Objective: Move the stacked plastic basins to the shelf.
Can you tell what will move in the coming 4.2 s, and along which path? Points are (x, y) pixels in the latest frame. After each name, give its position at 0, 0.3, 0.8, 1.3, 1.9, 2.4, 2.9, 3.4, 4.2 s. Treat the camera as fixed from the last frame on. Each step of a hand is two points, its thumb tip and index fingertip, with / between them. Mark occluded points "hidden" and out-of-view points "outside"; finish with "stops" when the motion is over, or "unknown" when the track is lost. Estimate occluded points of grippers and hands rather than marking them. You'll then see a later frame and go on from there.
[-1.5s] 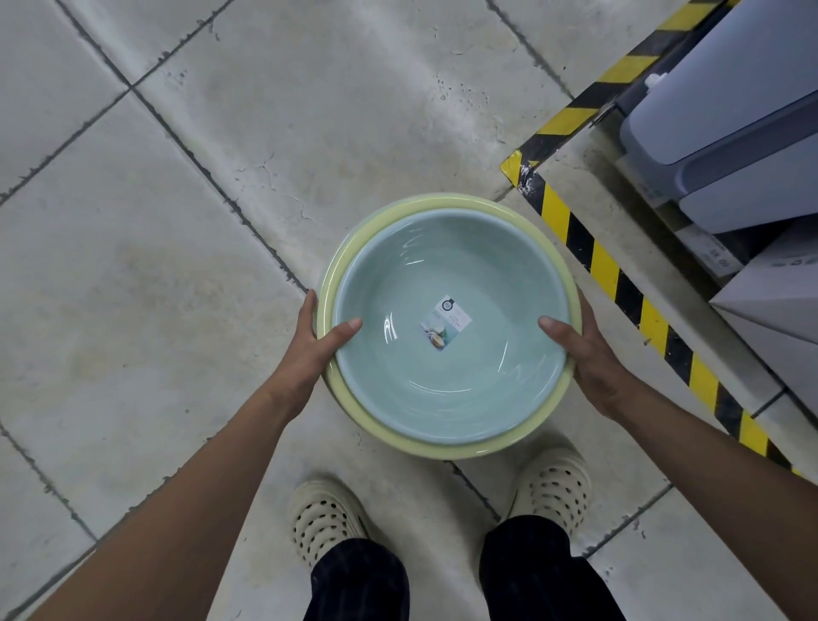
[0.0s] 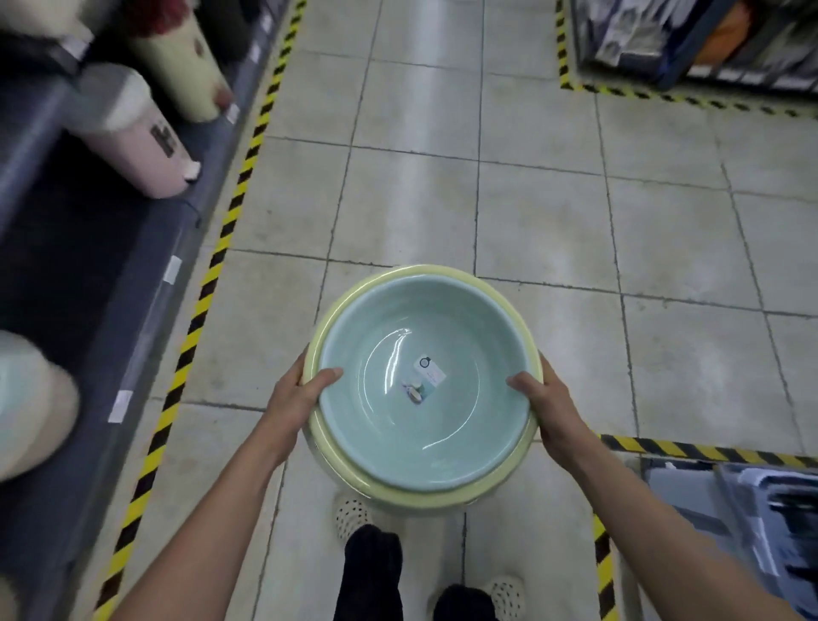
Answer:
stack of pastel plastic basins: (423, 385) (270, 346) (68, 228) (8, 149) (85, 201) (111, 234) (97, 241) (84, 244) (65, 228)
left hand: (340, 369)/(336, 347) (170, 341)/(168, 315) outside outside (61, 248)/(49, 259) (89, 270)/(85, 278) (67, 273)/(67, 278) (36, 266)/(48, 283) (73, 258)/(70, 276)
right hand: (509, 383)/(507, 345) (392, 326)/(389, 291) (193, 178)/(181, 152) (88, 101)/(68, 91) (133, 163)/(115, 161) (136, 202)/(128, 204) (104, 207)/(109, 212) (68, 206)/(81, 210) (102, 201)/(104, 202)

